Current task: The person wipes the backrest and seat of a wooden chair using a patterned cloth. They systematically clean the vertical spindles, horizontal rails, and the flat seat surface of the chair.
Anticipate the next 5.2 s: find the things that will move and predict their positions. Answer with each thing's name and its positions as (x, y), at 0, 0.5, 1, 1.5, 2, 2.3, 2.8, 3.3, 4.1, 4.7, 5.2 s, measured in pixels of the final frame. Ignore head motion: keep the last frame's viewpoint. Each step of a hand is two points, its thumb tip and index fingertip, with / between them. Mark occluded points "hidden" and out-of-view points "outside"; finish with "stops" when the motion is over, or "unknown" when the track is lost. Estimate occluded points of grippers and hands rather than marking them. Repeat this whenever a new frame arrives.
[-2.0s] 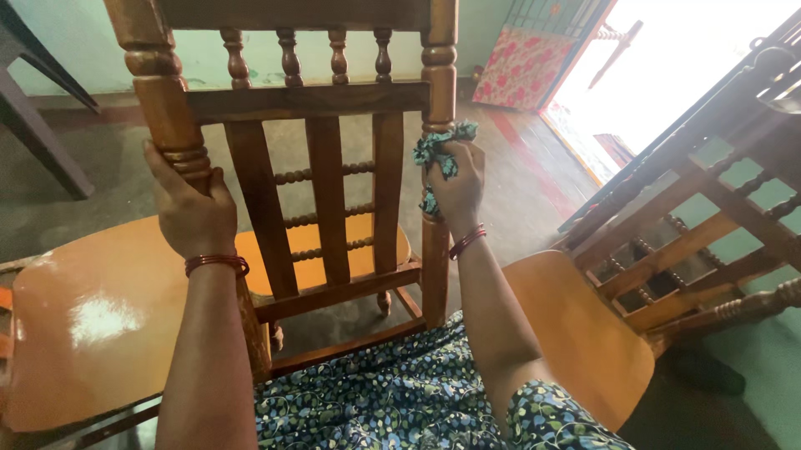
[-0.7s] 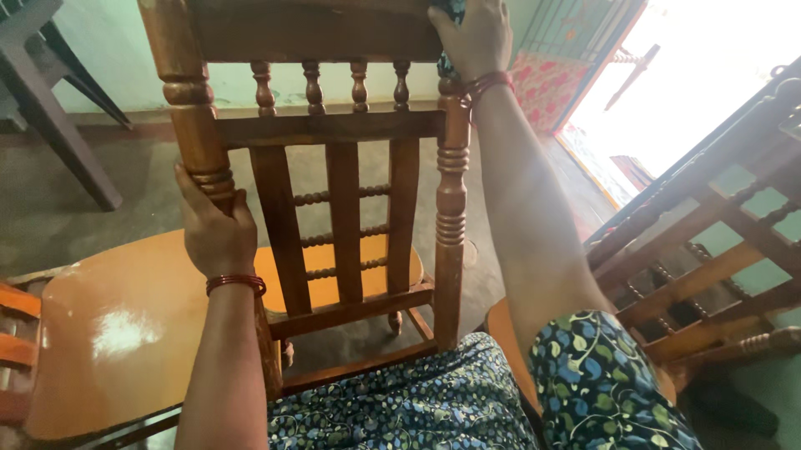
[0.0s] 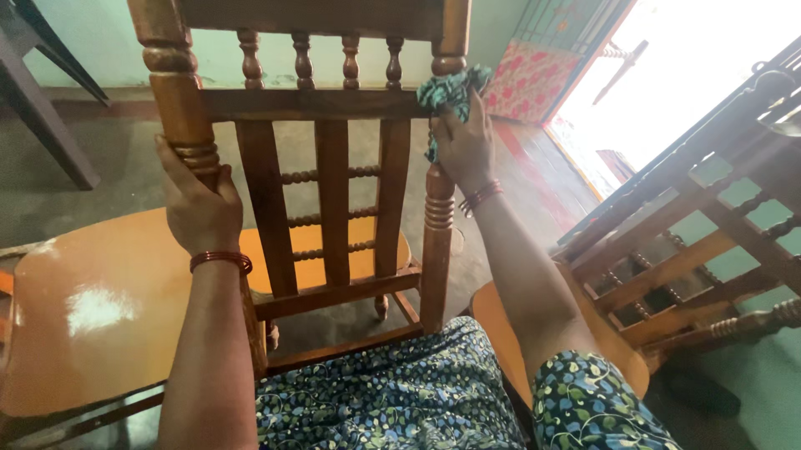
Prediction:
green patterned cloth: (451, 96) (444, 212) (451, 281) (442, 240) (448, 295) (438, 199) (442, 247) (440, 185) (444, 272) (432, 195) (419, 218)
left hand: (225, 171)/(153, 138) (221, 174)/(148, 142) (222, 178)/(150, 145) (219, 177)/(146, 147) (222, 176)/(158, 148) (216, 183)/(145, 144) (216, 185)/(145, 147) (218, 178)/(146, 144) (216, 179)/(146, 143) (219, 173)/(143, 141) (223, 172)/(148, 139)
right hand: (434, 125)/(440, 103) (427, 238)/(431, 227) (459, 293)/(457, 271) (433, 253)/(442, 234) (447, 310)/(446, 290) (427, 214)/(431, 194) (433, 261)/(431, 251) (427, 195)/(453, 173) (425, 284)/(456, 257) (431, 218)/(434, 185) (426, 235)/(432, 202)

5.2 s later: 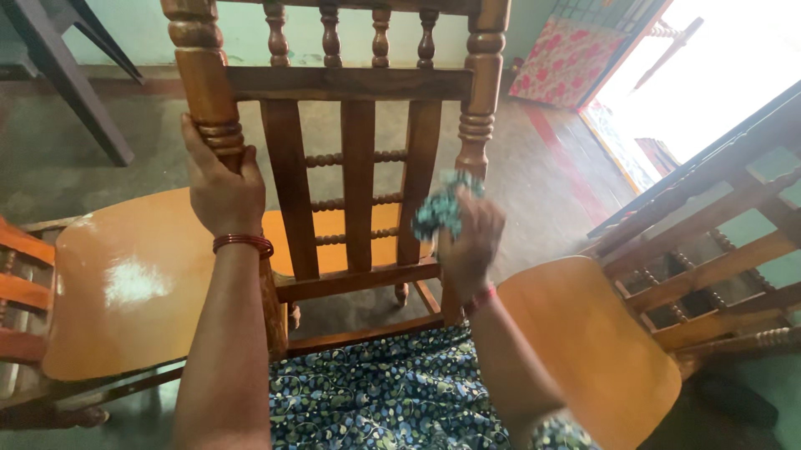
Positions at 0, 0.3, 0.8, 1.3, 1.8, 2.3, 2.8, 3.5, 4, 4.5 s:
green patterned cloth: (444, 207) (414, 131) (400, 247) (377, 252) (343, 175) (351, 267) (277, 137) (314, 272) (394, 264) (386, 268)
right hand: (450, 225)/(458, 191) (417, 144)/(406, 124) (405, 261)/(396, 242) (391, 258)/(388, 235) (343, 203)/(338, 189) (358, 296)/(345, 277) (287, 176)/(276, 132) (324, 288)/(303, 275) (396, 283)/(387, 268) (389, 287)/(384, 264)

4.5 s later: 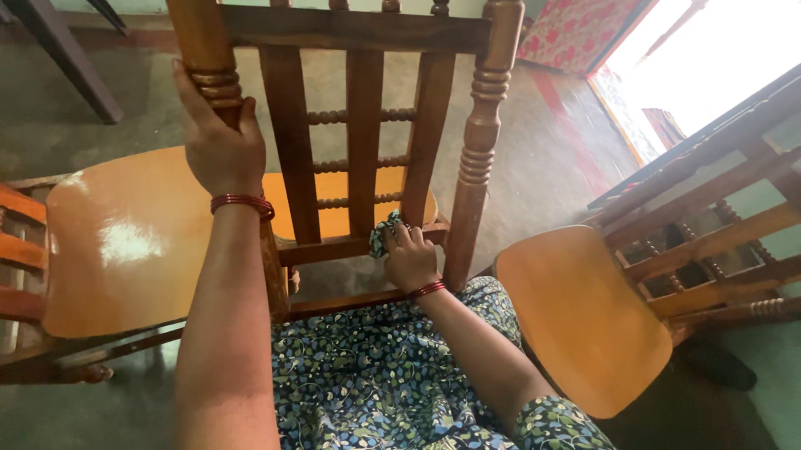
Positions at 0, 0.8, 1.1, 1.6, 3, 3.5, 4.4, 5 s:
green patterned cloth: (388, 234) (416, 233) (379, 246) (321, 285) (390, 296) (257, 186) (305, 79) (313, 232)
left hand: (250, 102)/(171, 63) (251, 107)/(177, 70) (248, 108)/(174, 70) (244, 106)/(171, 73) (272, 181)/(209, 157) (211, 208)/(238, 181) (263, 197)/(233, 183) (261, 197)/(233, 184)
right hand: (391, 253)/(386, 230) (409, 243)/(430, 220) (370, 264)/(383, 234) (336, 302)/(319, 288) (396, 297)/(384, 287) (273, 214)/(251, 177) (310, 123)/(305, 75) (326, 248)/(305, 232)

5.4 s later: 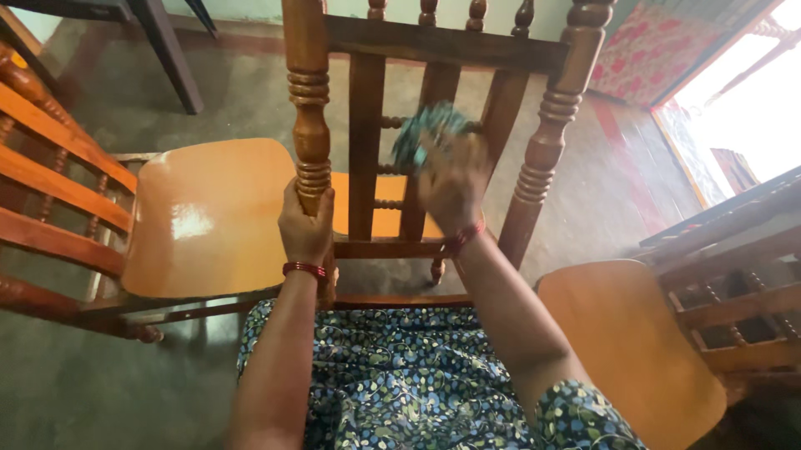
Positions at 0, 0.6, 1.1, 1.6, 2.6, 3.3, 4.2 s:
green patterned cloth: (428, 135) (418, 223) (509, 96) (457, 225) (521, 207) (621, 59) (537, 102)
right hand: (427, 172)/(421, 141) (415, 245)/(405, 230) (479, 125)/(498, 94) (451, 243)/(447, 225) (507, 218)/(517, 209) (611, 68)/(644, 38) (511, 133)/(538, 99)

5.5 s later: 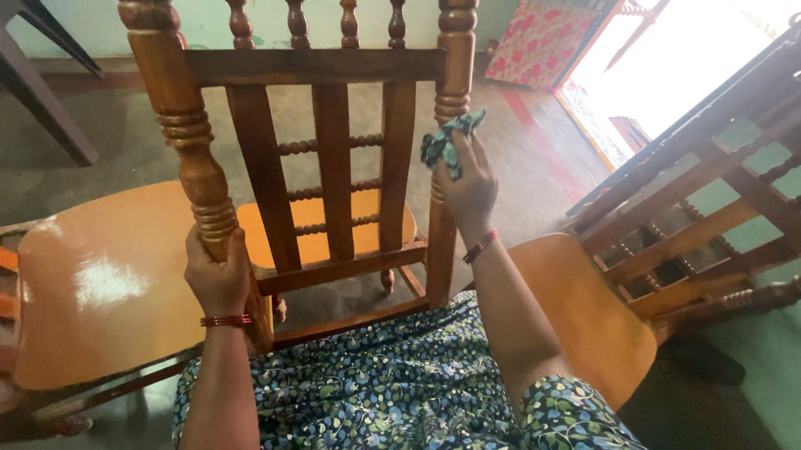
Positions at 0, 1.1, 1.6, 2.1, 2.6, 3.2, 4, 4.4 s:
green patterned cloth: (448, 140) (440, 152) (436, 256) (444, 156) (438, 225) (425, 181) (498, 195) (444, 197)
right hand: (441, 160)/(455, 131) (438, 175)/(445, 139) (437, 279)/(442, 252) (429, 169)/(471, 134) (436, 239)/(453, 210) (419, 206)/(430, 172) (489, 215)/(499, 190) (429, 223)/(454, 187)

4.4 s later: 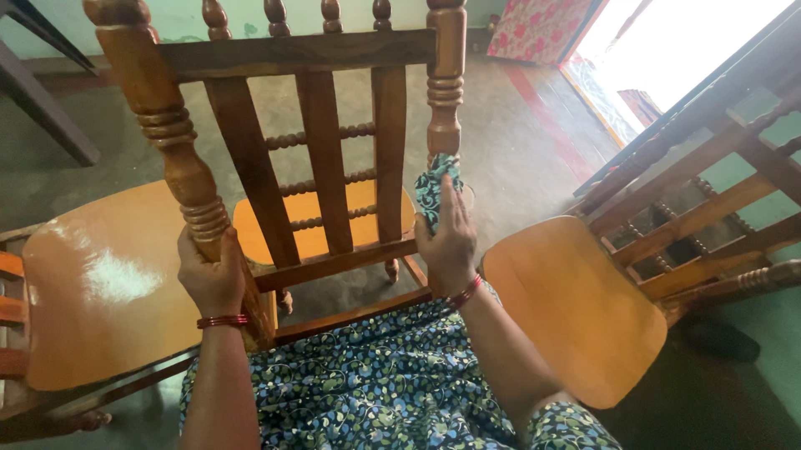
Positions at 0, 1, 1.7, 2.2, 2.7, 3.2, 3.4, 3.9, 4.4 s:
green patterned cloth: (437, 188) (447, 263) (431, 177) (447, 244) (444, 166) (449, 255) (449, 240) (437, 179) (445, 256)
right hand: (422, 215)/(447, 177) (439, 251)/(459, 240) (409, 206)/(430, 170) (437, 245)/(466, 223) (417, 180)/(462, 149) (426, 264)/(461, 248) (424, 250)/(463, 226) (420, 182)/(459, 141) (426, 263)/(454, 230)

